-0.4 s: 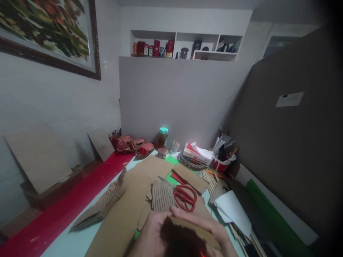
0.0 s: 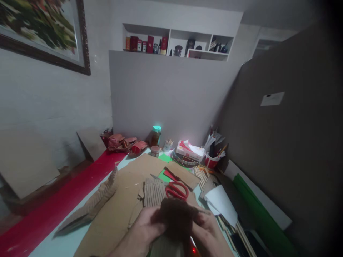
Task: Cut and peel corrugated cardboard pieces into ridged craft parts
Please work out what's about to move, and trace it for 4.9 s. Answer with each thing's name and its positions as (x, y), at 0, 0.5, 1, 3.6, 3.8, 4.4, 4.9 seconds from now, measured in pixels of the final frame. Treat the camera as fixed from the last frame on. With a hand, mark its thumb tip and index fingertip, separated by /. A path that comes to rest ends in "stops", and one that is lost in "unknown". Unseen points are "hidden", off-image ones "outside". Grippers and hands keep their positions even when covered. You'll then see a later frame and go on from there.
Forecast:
rectangular brown cardboard piece: (174, 223) (179, 228) (185, 227) (131, 235) (138, 226) (164, 221) (153, 225)
boat-shaped ridged cardboard piece: (92, 206) (92, 206) (92, 206) (92, 206) (92, 203) (95, 216) (113, 245)
right hand: (181, 216)/(168, 207) (176, 219)/(166, 208) (186, 219)/(174, 207) outside/(135, 209) outside/(142, 204) (163, 241)/(165, 194) (146, 256)/(156, 201)

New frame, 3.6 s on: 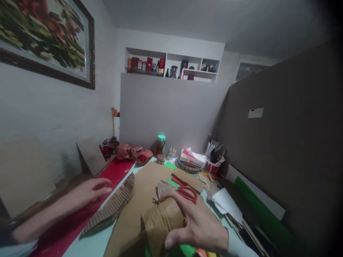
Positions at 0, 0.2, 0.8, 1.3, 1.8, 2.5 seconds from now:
rectangular brown cardboard piece: (162, 223) (167, 216) (187, 211) (175, 219) (173, 219) (167, 228)
boat-shaped ridged cardboard piece: (113, 207) (112, 208) (121, 217) (144, 237) (149, 237) (153, 248)
right hand: outside/(160, 204) (166, 241)/(166, 200) (191, 221)/(183, 192) (178, 237)/(176, 198) (170, 233)/(174, 201) (165, 251)/(169, 213)

